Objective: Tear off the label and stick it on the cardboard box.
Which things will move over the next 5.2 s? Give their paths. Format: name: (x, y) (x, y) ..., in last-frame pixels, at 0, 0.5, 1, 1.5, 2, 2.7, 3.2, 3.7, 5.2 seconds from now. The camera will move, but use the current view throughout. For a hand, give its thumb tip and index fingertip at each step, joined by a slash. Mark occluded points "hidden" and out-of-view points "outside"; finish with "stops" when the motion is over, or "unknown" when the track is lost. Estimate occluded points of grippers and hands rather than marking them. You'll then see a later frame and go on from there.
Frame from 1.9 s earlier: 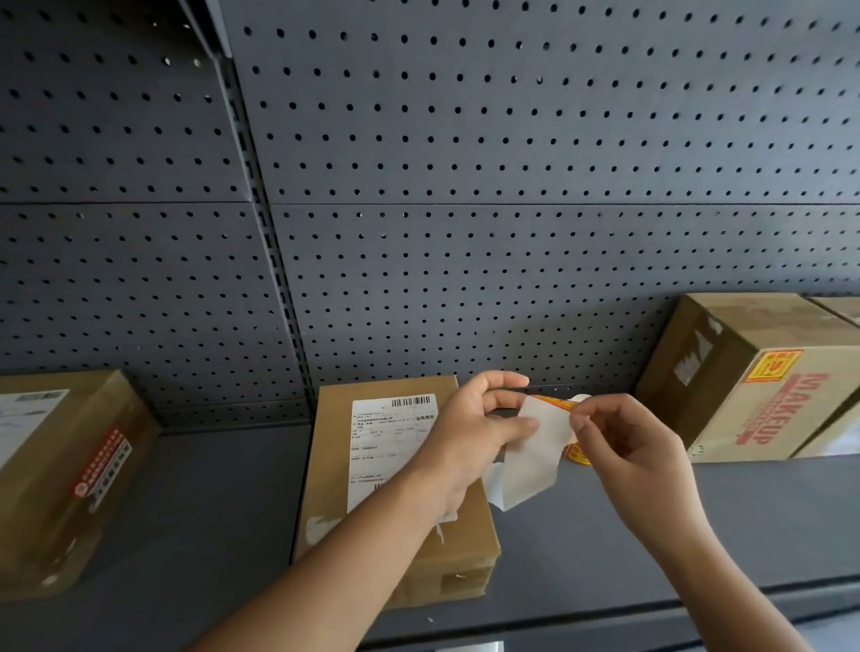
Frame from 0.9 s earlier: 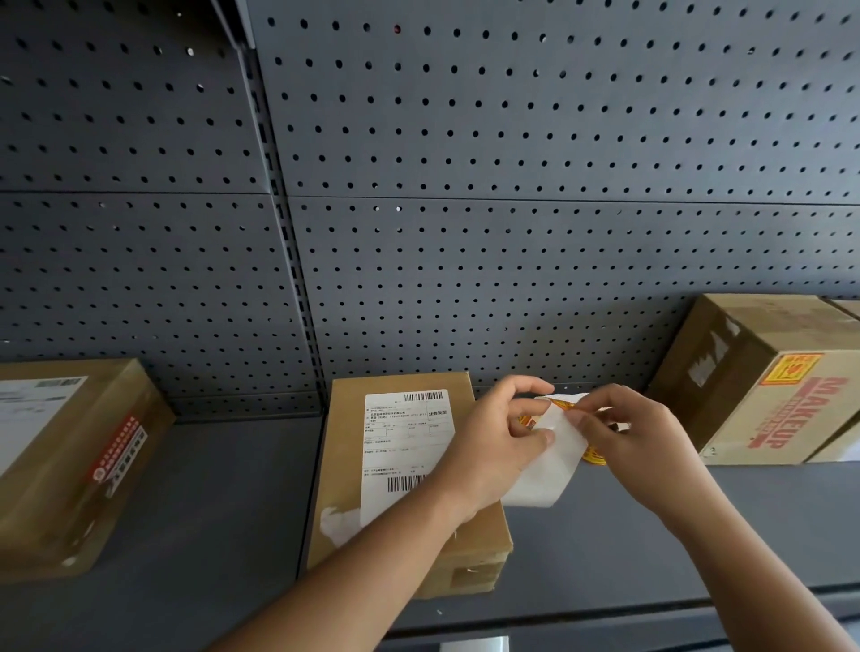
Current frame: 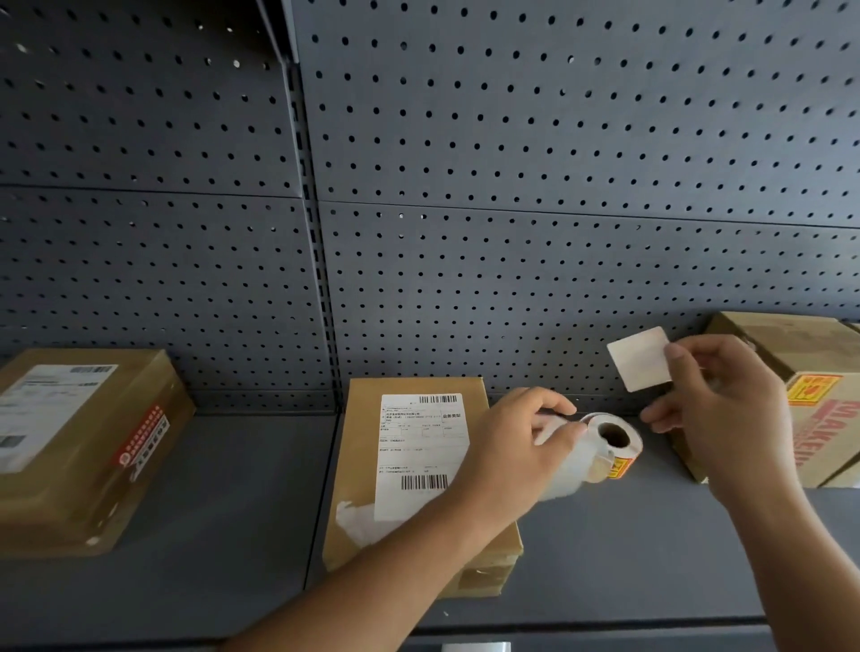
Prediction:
roll of yellow-red labels with backing strip: (610, 445) (584, 442) stops
yellow-red fragile sticker: (641, 359) (489, 368) (411, 388) (375, 383) (368, 389) (369, 393) stops
left hand: (579, 422)/(573, 410) (470, 341)/(490, 374) (385, 375)/(394, 385) (358, 367)/(357, 371) (356, 369)/(354, 365) (356, 375)/(354, 364) (356, 376)/(349, 368) (355, 375)/(365, 377) (346, 379)/(358, 381)
right hand: (677, 346)/(671, 351) (514, 385)/(511, 383) (439, 373)/(439, 356) (399, 374)/(402, 368) (390, 377)/(385, 370) (393, 380)/(382, 383) (390, 386)/(382, 388) (375, 379)/(395, 379) (409, 375)/(399, 378)

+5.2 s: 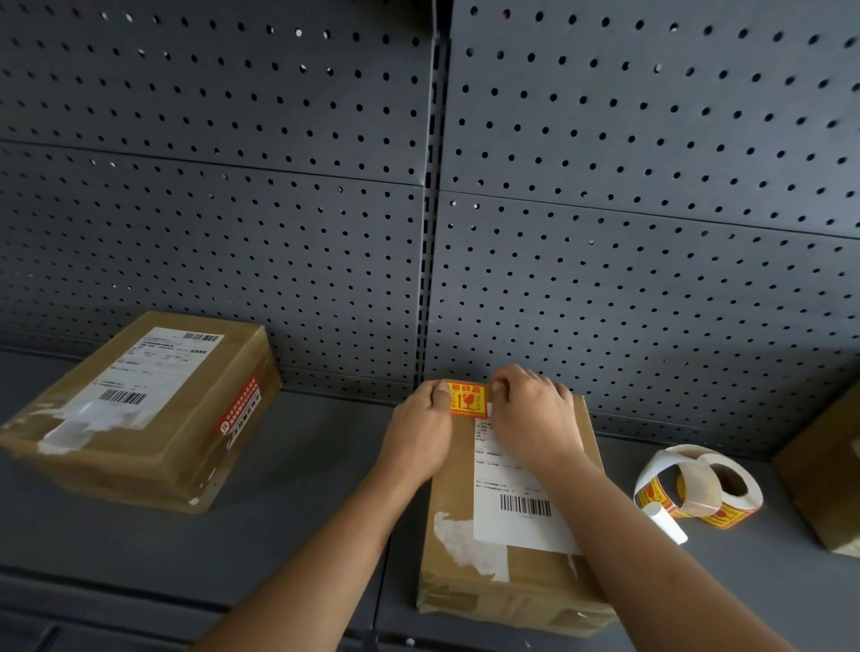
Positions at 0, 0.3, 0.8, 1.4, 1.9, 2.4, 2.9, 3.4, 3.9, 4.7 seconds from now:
cardboard box with white shipping label: (516, 508) (516, 508) (521, 506) (586, 464) (737, 508) outside outside hidden outside outside
yellow-red fragile sticker: (465, 399) (465, 399) (465, 399) (524, 345) (683, 358) outside outside hidden outside outside
left hand: (439, 379)/(447, 381) (422, 381)/(427, 380) (472, 468)/(482, 454) (523, 465)/(523, 405) (665, 503)/(639, 404) outside unknown
right hand: (505, 382)/(491, 383) (566, 359)/(560, 341) (559, 478)/(567, 463) (642, 487)/(646, 428) (813, 578)/(857, 489) outside unknown

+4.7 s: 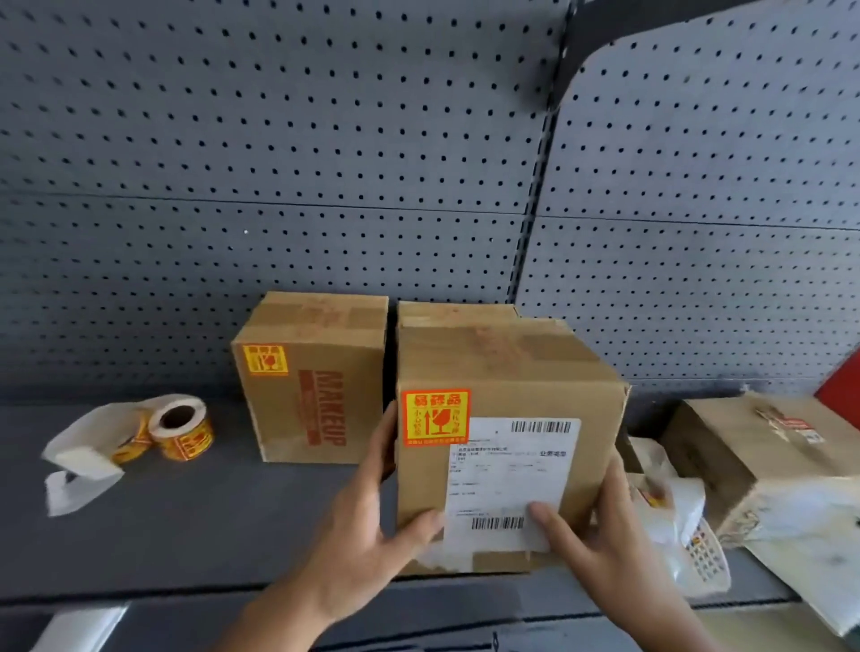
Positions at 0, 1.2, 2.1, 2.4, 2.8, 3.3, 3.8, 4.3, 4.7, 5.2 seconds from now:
yellow-red fragile sticker: (437, 417) (435, 465) hidden hidden hidden hidden hidden hidden hidden hidden
left hand: (447, 510)/(400, 402) (382, 539)/(366, 497) outside outside unknown
right hand: (532, 509)/(568, 428) (492, 581)/(512, 557) outside/(51, 568) outside outside outside outside outside outside outside

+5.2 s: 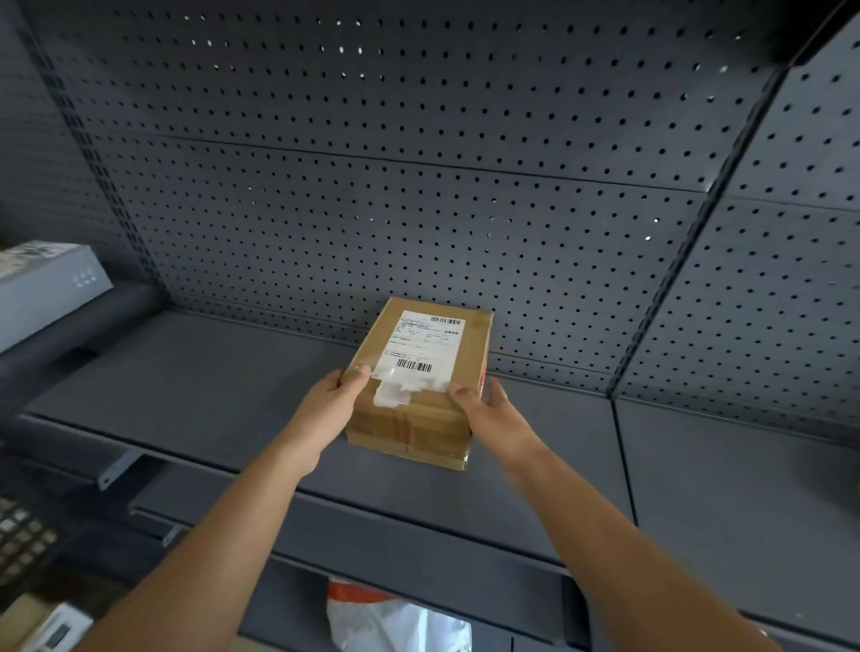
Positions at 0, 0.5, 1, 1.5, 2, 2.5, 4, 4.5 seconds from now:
cardboard box with shipping label and red side sticker: (421, 380) (437, 378) (518, 395) (677, 441) (780, 479) (802, 485) (825, 474) (825, 474)
left hand: (366, 360)/(371, 372) (388, 369)/(386, 371) (473, 387)/(464, 378) (660, 438)/(638, 418) (796, 479)/(736, 456) (801, 491)/(759, 452) outside outside
right hand: (455, 381)/(476, 374) (480, 377)/(479, 372) (570, 409)/(568, 398) (768, 465)/(750, 445) outside outside outside outside

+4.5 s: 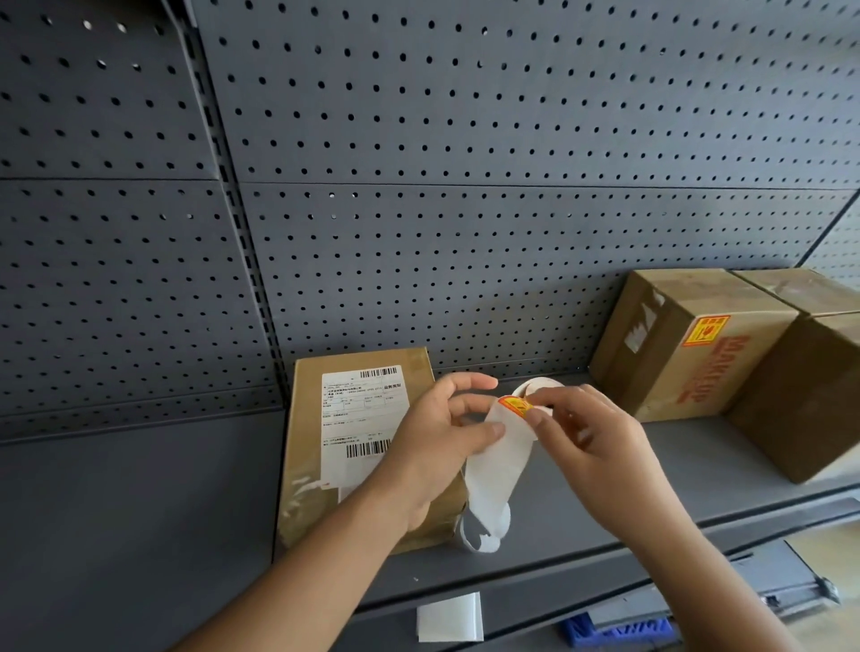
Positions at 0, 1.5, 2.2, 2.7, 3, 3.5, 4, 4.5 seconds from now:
yellow-red fragile sticker: (516, 405) (603, 371) (442, 372) (365, 389) (332, 366) (319, 361) (319, 367) (319, 369)
left hand: (500, 431)/(496, 386) (511, 435)/(522, 412) (436, 368)/(449, 384) (349, 386)/(354, 398) (321, 360)/(320, 369) (305, 356)/(303, 366) (308, 364)/(298, 370) (308, 366)/(296, 368)
right hand: (530, 414)/(526, 406) (633, 354)/(621, 363) (453, 400)/(454, 391) (386, 373)/(382, 388) (354, 354)/(352, 369) (333, 351)/(337, 341) stops

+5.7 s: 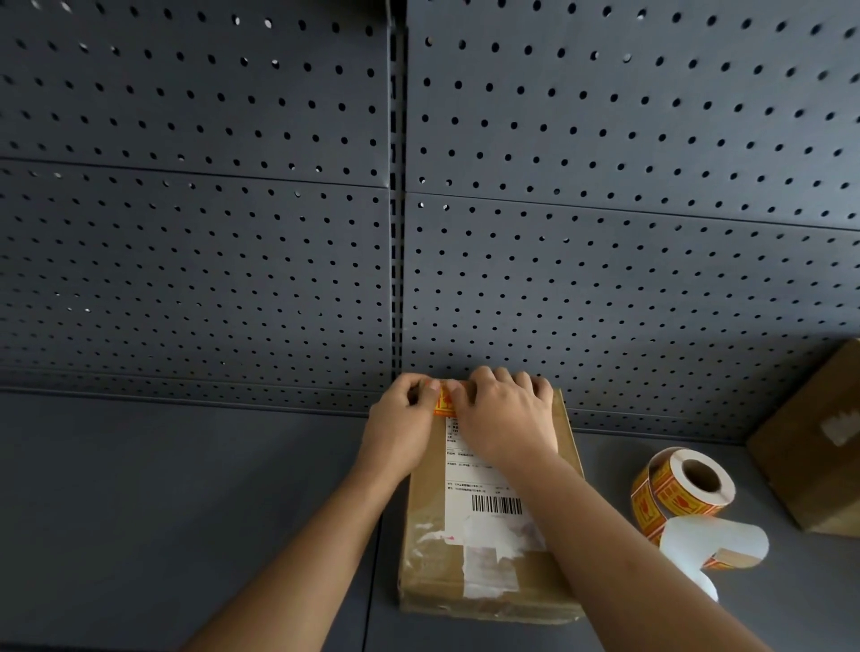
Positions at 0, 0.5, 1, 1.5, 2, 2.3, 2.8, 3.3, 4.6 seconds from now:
cardboard box with shipping label and red side sticker: (490, 508) (490, 508) (500, 500) (523, 475) (543, 456) (529, 464) (523, 456) (523, 471) (533, 461)
yellow-red fragile sticker: (445, 401) (445, 398) (445, 398) (460, 374) (493, 426) (475, 467) (474, 471) (455, 459) hidden
left hand: (435, 376)/(438, 381) (415, 366)/(435, 389) (452, 473)/(451, 455) (471, 493)/(456, 434) (483, 533)/(440, 422) (477, 543)/(434, 443) (458, 615)/(440, 541) (500, 618)/(468, 527) outside/(482, 580)
right hand: (456, 379)/(473, 387) (495, 373)/(484, 351) (558, 467)/(560, 459) (573, 489)/(592, 434) (572, 539)/(607, 457) (567, 555)/(594, 480) (644, 461)/(635, 419) (632, 424)/(596, 413) (642, 430)/(613, 416)

